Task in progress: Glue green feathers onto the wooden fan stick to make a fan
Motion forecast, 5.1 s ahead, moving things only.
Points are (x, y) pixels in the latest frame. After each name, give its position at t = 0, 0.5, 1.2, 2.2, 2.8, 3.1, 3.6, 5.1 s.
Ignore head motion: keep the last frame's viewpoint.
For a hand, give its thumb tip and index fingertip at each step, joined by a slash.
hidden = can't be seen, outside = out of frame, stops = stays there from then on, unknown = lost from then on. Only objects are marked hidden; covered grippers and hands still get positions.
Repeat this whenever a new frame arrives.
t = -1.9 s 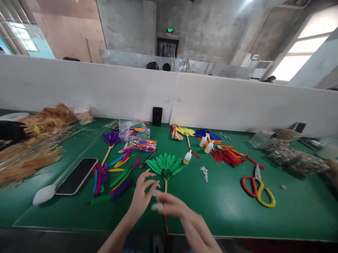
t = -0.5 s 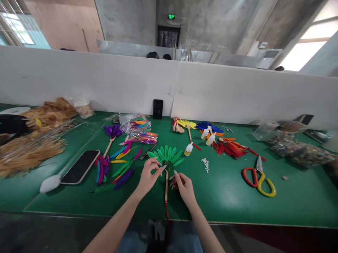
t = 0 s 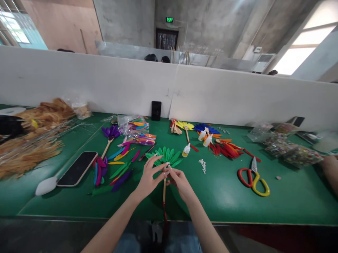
left hand: (164, 172)/(169, 164) (163, 177)/(165, 163) (161, 178)/(164, 163) (148, 169)/(165, 164) (150, 168)/(166, 163) (153, 169)/(165, 162) (151, 171)/(163, 164) (138, 164)/(157, 156)
right hand: (169, 168)/(163, 173) (169, 163)/(167, 170) (163, 162)/(164, 171) (166, 164)/(166, 171) (165, 161)/(167, 171) (165, 161)/(167, 170) (163, 160)/(165, 170) (172, 163)/(171, 168)

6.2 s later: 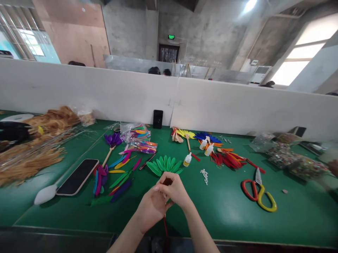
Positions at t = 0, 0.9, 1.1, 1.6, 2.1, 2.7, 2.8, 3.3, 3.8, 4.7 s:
left hand: (162, 185)/(163, 181) (154, 182)/(164, 174) (153, 178)/(167, 174) (161, 181)/(173, 181) (162, 180)/(157, 169) (146, 177)/(159, 170) (144, 176)/(159, 169) (145, 176)/(162, 169) (149, 181)/(159, 168) (144, 182)/(159, 171)
right hand: (154, 186)/(162, 188) (161, 186)/(161, 193) (164, 182)/(168, 189) (161, 178)/(154, 183) (164, 179)/(160, 184) (173, 174)/(170, 182) (177, 172)/(172, 182) (169, 172)/(169, 181) (165, 172)/(170, 184) (167, 169)/(171, 182)

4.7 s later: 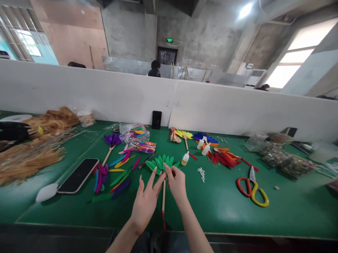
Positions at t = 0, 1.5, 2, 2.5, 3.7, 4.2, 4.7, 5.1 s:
left hand: (144, 178)/(158, 168) (158, 187)/(164, 174) (139, 178)/(158, 173) (136, 177)/(154, 168) (144, 183)/(157, 171) (128, 176)/(143, 163) (133, 178)/(150, 166) (135, 178)/(151, 166)
right hand: (165, 166)/(170, 178) (161, 168)/(164, 179) (167, 166)/(166, 174) (161, 167)/(164, 176) (163, 168)/(161, 174) (184, 163)/(179, 167) (163, 166)/(161, 170) (167, 164)/(165, 171)

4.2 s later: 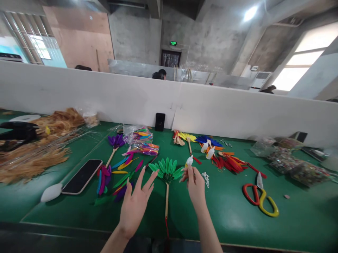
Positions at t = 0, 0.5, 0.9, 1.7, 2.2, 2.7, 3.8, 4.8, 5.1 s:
left hand: (131, 179)/(146, 167) (136, 181)/(154, 170) (139, 182)/(155, 170) (137, 182)/(153, 170) (144, 182)/(154, 172) (158, 198)/(159, 180) (159, 194)/(156, 199) (171, 194)/(169, 201) (164, 191)/(162, 199)
right hand: (188, 167)/(183, 171) (167, 170)/(164, 174) (171, 168)/(169, 175) (167, 175)/(164, 176) (166, 184)/(161, 185) (169, 186)/(164, 188) (177, 186)/(173, 185) (170, 185)/(173, 200) (173, 184)/(174, 200)

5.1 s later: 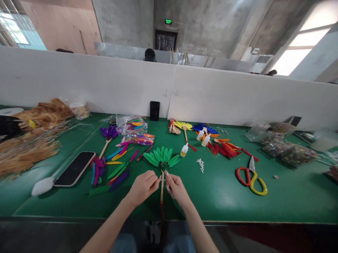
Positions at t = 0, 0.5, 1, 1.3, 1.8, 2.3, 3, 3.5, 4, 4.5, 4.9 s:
left hand: (158, 179)/(156, 186) (160, 179)/(159, 186) (161, 174)/(156, 184) (154, 169)/(149, 179) (158, 178)/(157, 184) (152, 170)/(147, 180) (157, 176)/(153, 186) (156, 177)/(153, 185) (161, 175)/(155, 183) (145, 171)/(147, 175) (120, 176)/(118, 173)
right hand: (167, 172)/(168, 187) (168, 169)/(163, 183) (161, 175)/(163, 185) (163, 173)/(162, 184) (159, 178)/(161, 189) (161, 176)/(161, 187) (159, 179)/(160, 190) (163, 175)/(159, 187) (158, 176)/(159, 186) (170, 174)/(165, 175) (188, 176)/(189, 186)

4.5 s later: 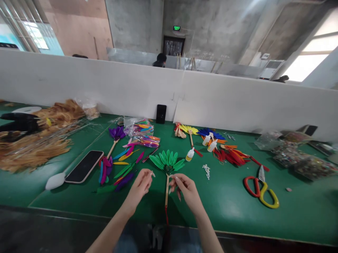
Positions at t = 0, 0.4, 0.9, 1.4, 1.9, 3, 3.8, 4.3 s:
green feather: (122, 171) (122, 171) (122, 171) (122, 171) (136, 159) (154, 166) (167, 172) (154, 166)
green feather: (126, 172) (126, 172) (126, 172) (126, 172) (134, 165) (151, 175) (178, 204) (163, 220)
magenta feather: hidden hidden hidden hidden hidden (140, 174) (156, 193) (142, 208)
left hand: (152, 173)/(153, 177) (126, 177)/(125, 173) (130, 177)/(126, 178) (123, 174)/(118, 170) (127, 165)/(121, 169) (143, 166)/(139, 172) (151, 173)/(148, 178) (146, 166)/(143, 171)
right hand: (176, 178)/(171, 179) (193, 181)/(194, 192) (189, 184)/(191, 193) (189, 186)/(191, 195) (190, 186)/(188, 189) (197, 183)/(191, 179) (171, 181)/(165, 190) (154, 201)/(151, 209)

